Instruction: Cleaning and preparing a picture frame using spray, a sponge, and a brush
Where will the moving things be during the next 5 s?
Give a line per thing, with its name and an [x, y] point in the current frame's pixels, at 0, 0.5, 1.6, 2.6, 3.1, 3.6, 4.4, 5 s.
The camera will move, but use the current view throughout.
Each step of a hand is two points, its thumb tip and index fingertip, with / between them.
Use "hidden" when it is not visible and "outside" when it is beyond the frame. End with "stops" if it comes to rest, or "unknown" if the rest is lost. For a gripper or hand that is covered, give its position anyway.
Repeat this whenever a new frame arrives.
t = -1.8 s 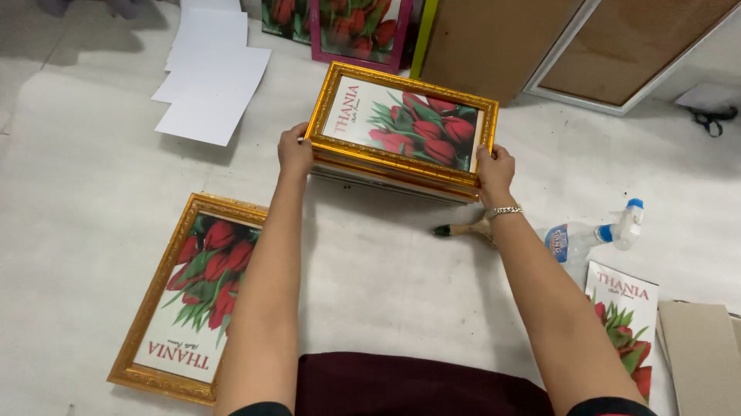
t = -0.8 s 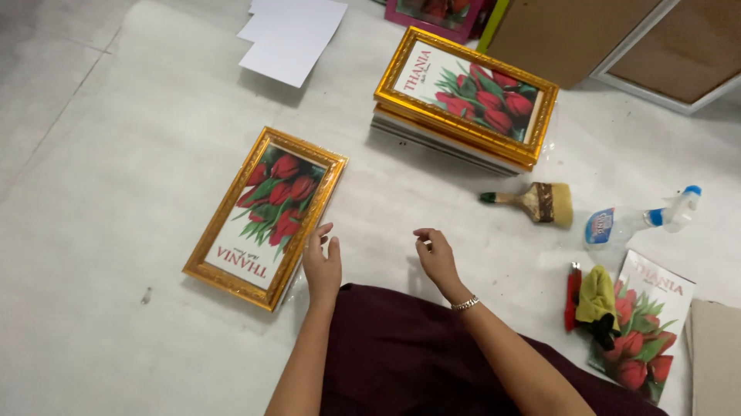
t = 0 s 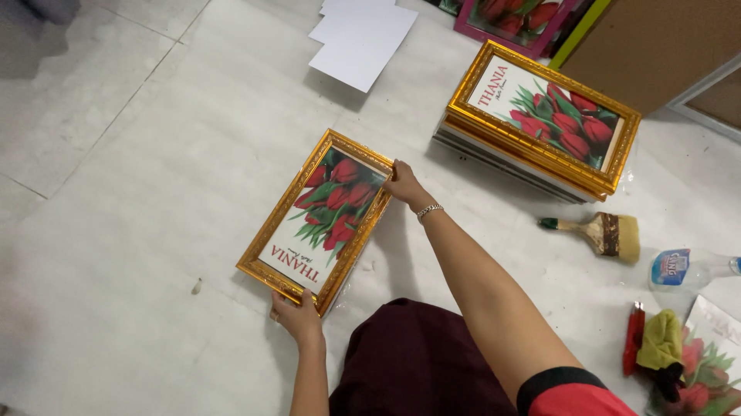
gold picture frame with tulip print: [318, 220] [361, 239] [535, 288] stops
wide wooden paintbrush: [599, 233] [599, 233] [599, 233] [599, 233] [599, 233] [599, 233] [616, 236] [636, 342]
yellow and black cloth: [662, 349] [662, 349] [662, 349] [699, 354] [679, 345] outside outside outside
left hand: [306, 293]/[274, 293] [290, 303]/[277, 287] [459, 265]/[451, 246] [459, 273]/[452, 249] [458, 273]/[453, 250] [456, 257]/[427, 237] [448, 254]/[425, 238] [444, 251]/[422, 234]
right hand: [380, 182]/[387, 176] [462, 209]/[453, 202] [596, 334]/[609, 332] [675, 351]/[701, 338] [644, 342]/[663, 326] [671, 354]/[706, 343] [583, 233]/[586, 221] [631, 345]/[632, 345]

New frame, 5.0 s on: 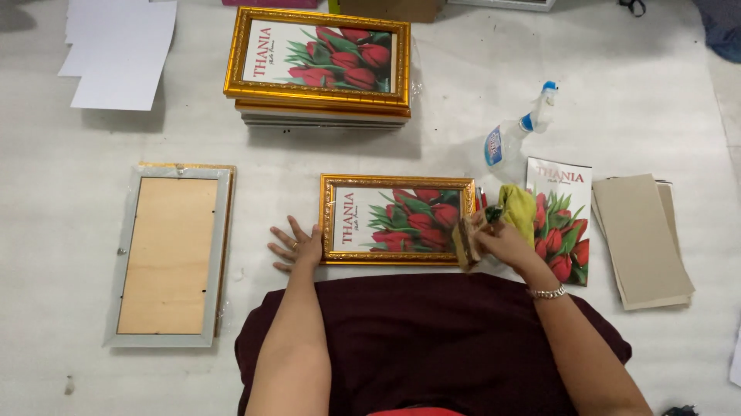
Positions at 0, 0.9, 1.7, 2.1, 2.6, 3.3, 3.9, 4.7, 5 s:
wide wooden paintbrush: [475, 231] [489, 180] [339, 169] [354, 246] [414, 239] [474, 197] [451, 195] [398, 182] [365, 222]
right hand: [468, 236]/[475, 234] [482, 188]/[479, 178] [337, 175]/[340, 162] [354, 251]/[354, 240] [418, 245]/[418, 230] [475, 195]/[473, 188] [457, 191]/[457, 181] [399, 192]/[397, 186] [369, 222]/[364, 211]

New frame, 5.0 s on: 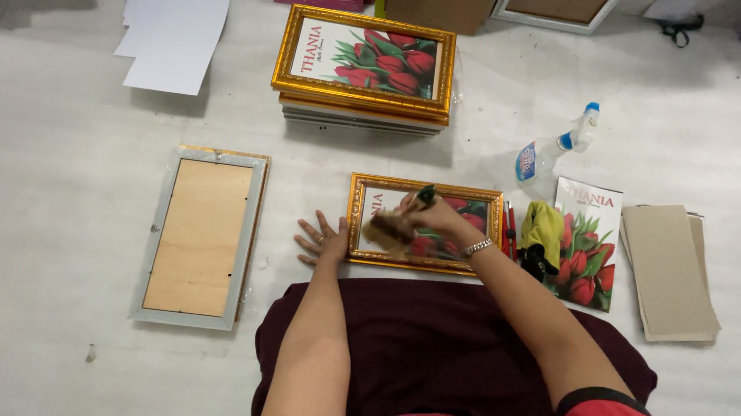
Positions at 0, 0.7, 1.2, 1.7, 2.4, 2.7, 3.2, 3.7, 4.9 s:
wide wooden paintbrush: [396, 224] [374, 200] [373, 181] [527, 200] [369, 208] [478, 227] [412, 230] [416, 251] [445, 231]
right hand: [401, 224]/[397, 212] [377, 199]/[372, 187] [374, 188]/[371, 172] [524, 196]/[536, 192] [368, 211]/[370, 204] [480, 234]/[483, 221] [409, 249]/[407, 239] [422, 255]/[427, 247] [453, 220]/[451, 216]

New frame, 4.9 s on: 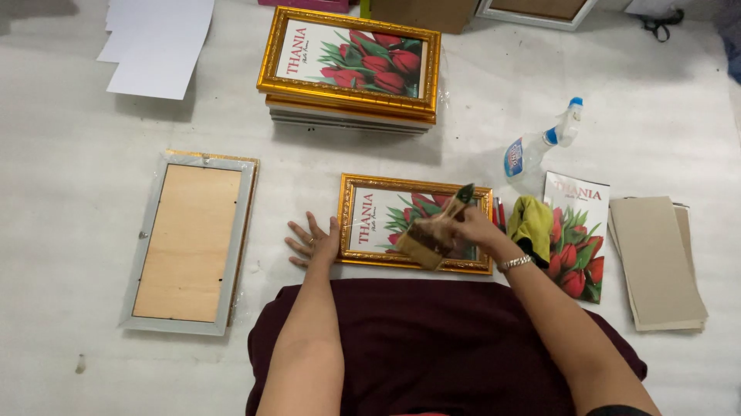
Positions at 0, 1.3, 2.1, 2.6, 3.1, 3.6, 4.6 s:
wide wooden paintbrush: [433, 233] [392, 157] [373, 181] [527, 204] [354, 206] [454, 230] [406, 244]
right hand: [441, 222]/[439, 218] [382, 155]/[391, 148] [372, 174]/[386, 166] [521, 195]/[536, 203] [349, 205]/[355, 197] [448, 224]/[461, 237] [403, 245]/[420, 247]

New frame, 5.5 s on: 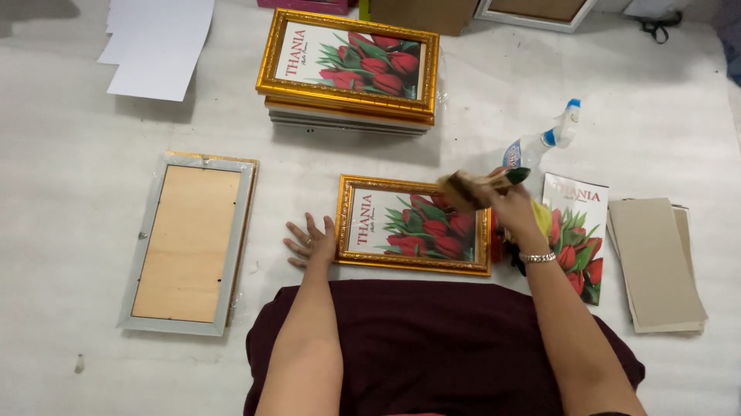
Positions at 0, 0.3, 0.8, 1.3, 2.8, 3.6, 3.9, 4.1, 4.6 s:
wide wooden paintbrush: [476, 190] [430, 223] [386, 237] [368, 238] [470, 145] [460, 153] stops
clear spray bottle with blue nozzle: [537, 146] [537, 146] [537, 146] [537, 146] [537, 146] [534, 158] [511, 236] [512, 258] [465, 255]
right hand: [483, 187]/[490, 178] [434, 220]/[439, 216] [386, 233]/[392, 222] [378, 230]/[375, 225] [450, 146]/[450, 141] [543, 134]/[568, 135] [489, 194]/[499, 186] [474, 239]/[496, 241] [418, 233]/[428, 225]

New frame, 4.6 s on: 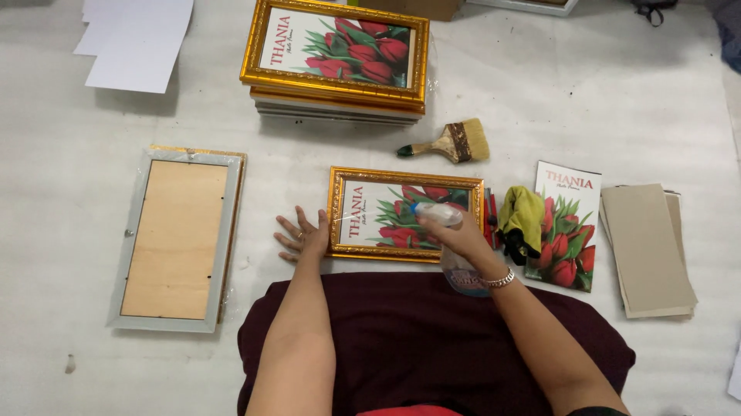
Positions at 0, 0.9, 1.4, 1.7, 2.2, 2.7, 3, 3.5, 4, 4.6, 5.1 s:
clear spray bottle with blue nozzle: [457, 248] [538, 156] stops
yellow and black cloth: [520, 221] [520, 221] [452, 244] [381, 246] [410, 226] [384, 216] [336, 208] [471, 201] [338, 181] [483, 199] [383, 185]
right hand: [410, 227]/[420, 218] [529, 185]/[553, 178] [462, 236]/[457, 224] [368, 248]/[372, 234] [419, 238]/[414, 221] [376, 230]/[383, 206] [344, 222]/[333, 200] [462, 211]/[476, 188] [344, 194]/[328, 173] [488, 205]/[488, 184] [379, 197]/[383, 174]

